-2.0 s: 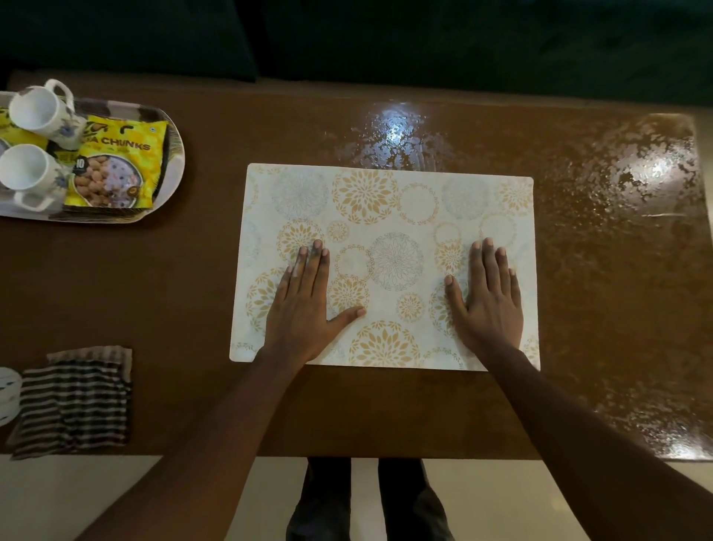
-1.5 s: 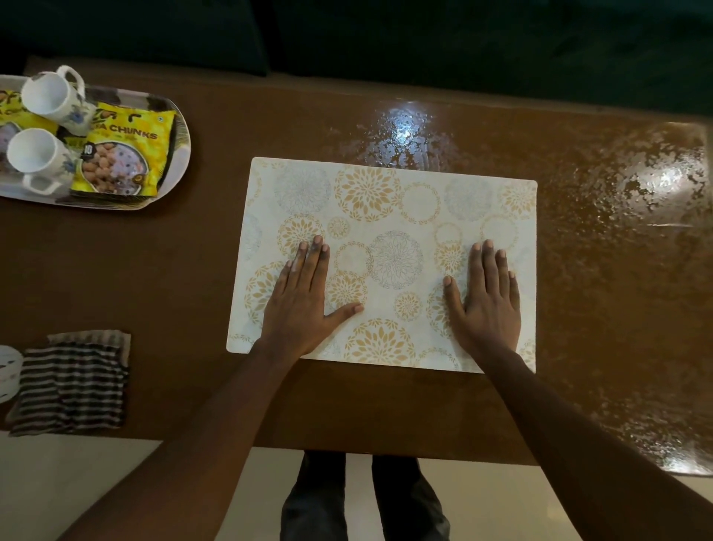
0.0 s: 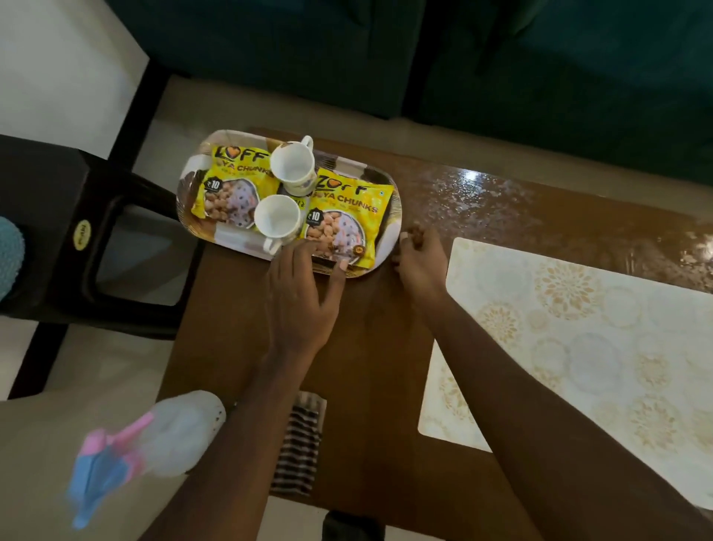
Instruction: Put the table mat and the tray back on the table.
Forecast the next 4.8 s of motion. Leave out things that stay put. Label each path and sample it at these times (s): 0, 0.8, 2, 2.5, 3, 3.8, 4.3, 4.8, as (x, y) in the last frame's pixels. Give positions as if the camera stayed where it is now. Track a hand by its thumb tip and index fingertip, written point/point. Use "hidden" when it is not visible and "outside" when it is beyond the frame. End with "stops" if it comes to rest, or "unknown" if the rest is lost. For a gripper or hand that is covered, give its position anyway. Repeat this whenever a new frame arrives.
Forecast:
serving tray with cups and yellow packets: (290, 203) (379, 237) (624, 361) (620, 360) (612, 360) (601, 364) (601, 365) (607, 369)
left hand: (340, 261)/(318, 246) (352, 256)/(339, 246) (498, 331)/(483, 300) (495, 333)/(480, 303) (491, 331)/(477, 301) (482, 348)/(470, 326) (480, 346)/(469, 325) (491, 348)/(467, 321)
right hand: (405, 234)/(408, 225) (490, 258)/(476, 257) outside/(712, 366) outside outside outside/(712, 378) outside outside

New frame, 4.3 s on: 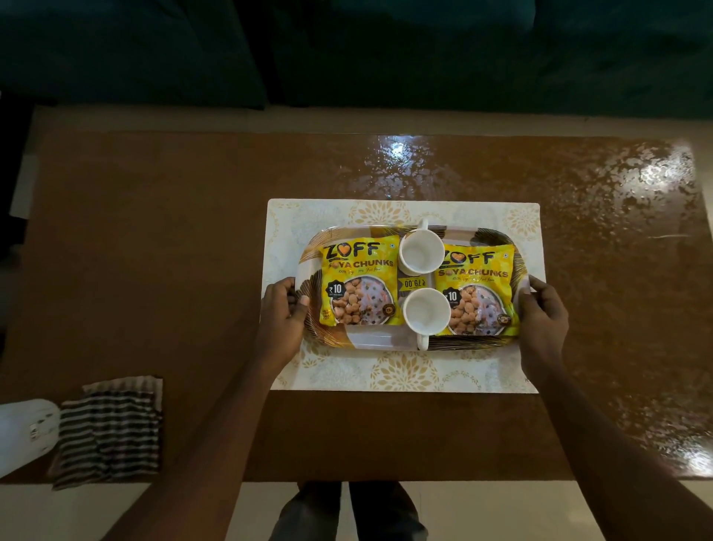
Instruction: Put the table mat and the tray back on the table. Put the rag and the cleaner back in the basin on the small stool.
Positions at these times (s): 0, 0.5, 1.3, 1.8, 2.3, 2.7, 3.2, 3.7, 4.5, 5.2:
spray bottle with blue and pink trigger: (20, 435) (20, 435) (20, 435) (20, 435) (20, 435) (20, 435) (20, 435) (20, 435) (14, 427) outside
dark striped rag: (109, 432) (109, 432) (109, 432) (109, 432) (109, 432) (109, 432) (109, 432) (109, 432) (106, 431) (82, 443)
left hand: (303, 296)/(297, 280) (301, 294)/(285, 275) (199, 378)/(180, 324) outside outside unknown
right hand: (524, 282)/(518, 278) (530, 296)/(535, 285) (337, 359)/(347, 331) (137, 508)/(170, 435) outside outside outside outside (78, 497)/(83, 421) (72, 464)/(76, 437)

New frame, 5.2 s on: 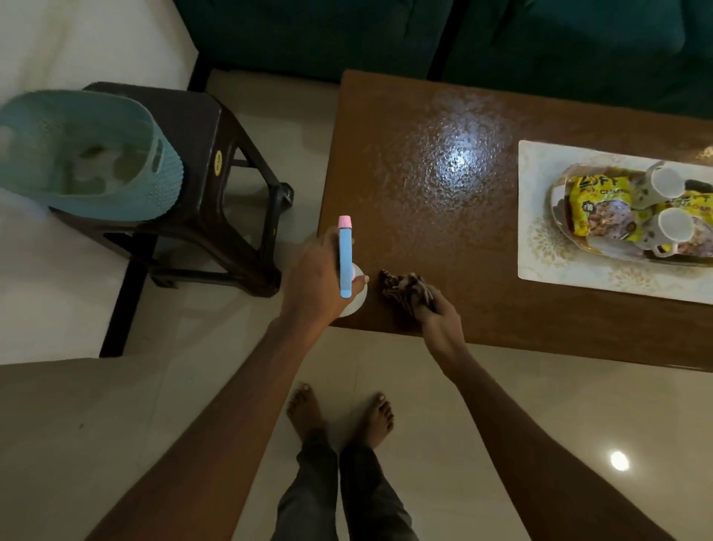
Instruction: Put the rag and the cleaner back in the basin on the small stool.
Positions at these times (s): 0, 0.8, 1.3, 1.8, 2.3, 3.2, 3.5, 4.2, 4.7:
spray bottle with blue and pink trigger: (350, 281) (206, 244) outside outside outside outside (1, 110) (32, 132) (16, 124)
dark striped rag: (405, 292) (376, 196) (165, 89) outside outside (94, 123) (117, 146) (147, 188) (114, 168)
left hand: (369, 274)/(344, 238) (233, 228)/(163, 181) outside outside outside outside outside/(9, 77) (19, 102)/(31, 106) (12, 141)/outside
right hand: (416, 299)/(409, 284) (367, 185)/(370, 156) (104, 93)/(88, 34) outside outside (77, 123)/(69, 108) (112, 147)/(104, 129) (131, 198)/(146, 163) (107, 144)/(119, 131)

